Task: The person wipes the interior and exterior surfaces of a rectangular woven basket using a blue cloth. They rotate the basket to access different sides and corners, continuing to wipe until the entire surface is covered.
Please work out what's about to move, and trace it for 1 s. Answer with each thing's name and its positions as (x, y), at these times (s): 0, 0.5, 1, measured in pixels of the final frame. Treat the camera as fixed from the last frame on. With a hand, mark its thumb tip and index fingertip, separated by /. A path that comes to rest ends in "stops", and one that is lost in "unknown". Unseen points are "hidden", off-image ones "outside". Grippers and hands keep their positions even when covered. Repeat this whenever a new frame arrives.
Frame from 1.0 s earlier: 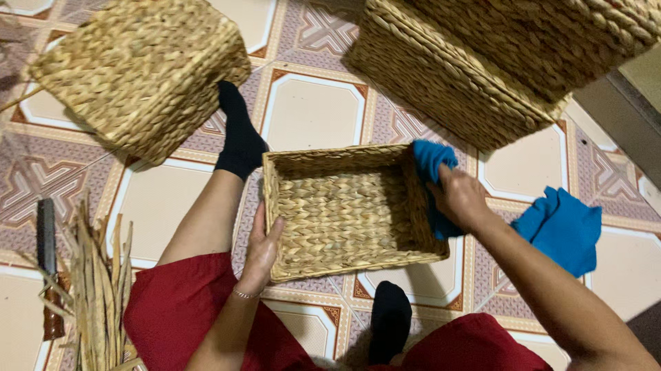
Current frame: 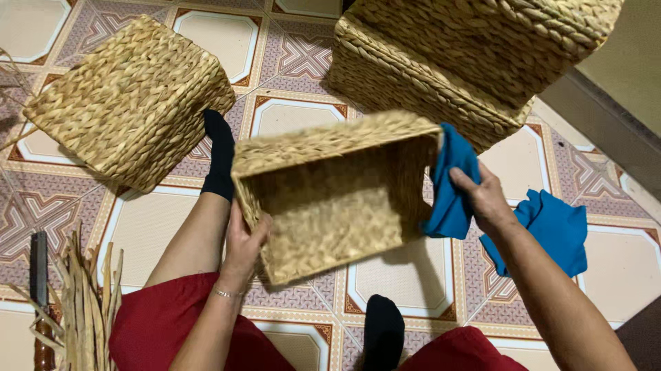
small rectangular woven basket: (336, 196) (332, 177) (347, 173)
blue cloth: (452, 183) (479, 148) (334, 166)
left hand: (271, 221)/(248, 192) (268, 246)/(238, 212) (282, 215)/(246, 167)
right hand: (452, 174)/(451, 163) (476, 145)/(484, 134) (331, 201)/(324, 178)

